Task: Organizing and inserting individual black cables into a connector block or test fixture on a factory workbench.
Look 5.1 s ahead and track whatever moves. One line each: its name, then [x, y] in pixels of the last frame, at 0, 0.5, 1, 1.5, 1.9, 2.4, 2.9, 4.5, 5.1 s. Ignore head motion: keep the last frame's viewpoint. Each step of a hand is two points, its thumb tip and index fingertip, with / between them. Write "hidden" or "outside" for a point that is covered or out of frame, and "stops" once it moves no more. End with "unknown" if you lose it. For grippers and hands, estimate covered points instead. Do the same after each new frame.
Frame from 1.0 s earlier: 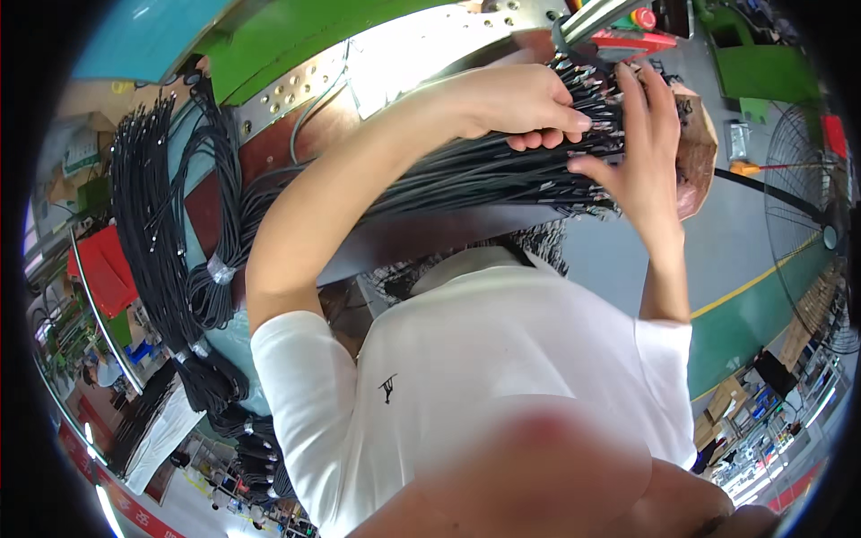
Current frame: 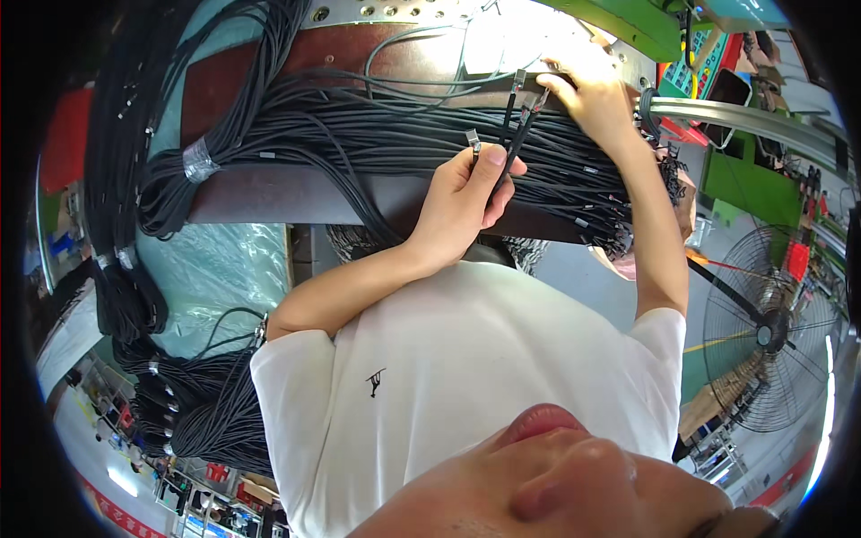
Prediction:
bunch of black cables with metal plugs: [507, 145] [491, 155] [507, 162] [513, 156] [520, 168] [536, 155] [544, 170] [525, 175] [485, 77]
metal connector fixture bar: [518, 65] [518, 65] [518, 65] [518, 65] [518, 65] [518, 65] [521, 109] [495, 100] hidden
left hand: [496, 145]/[520, 170] [484, 158]/[498, 171] [503, 153]/[519, 174] [514, 150]/[526, 186] [522, 131]/[521, 167] [555, 164]/[538, 191] [513, 133]/[500, 116] [383, 78]/[406, 106] outside
right hand: [538, 87]/[543, 64] [540, 104]/[538, 97] [531, 113]/[528, 95] [538, 121]/[524, 101] [561, 108]/[562, 100] [570, 132]/[561, 111] [572, 115]/[575, 106] [534, 113]/[529, 89] outside

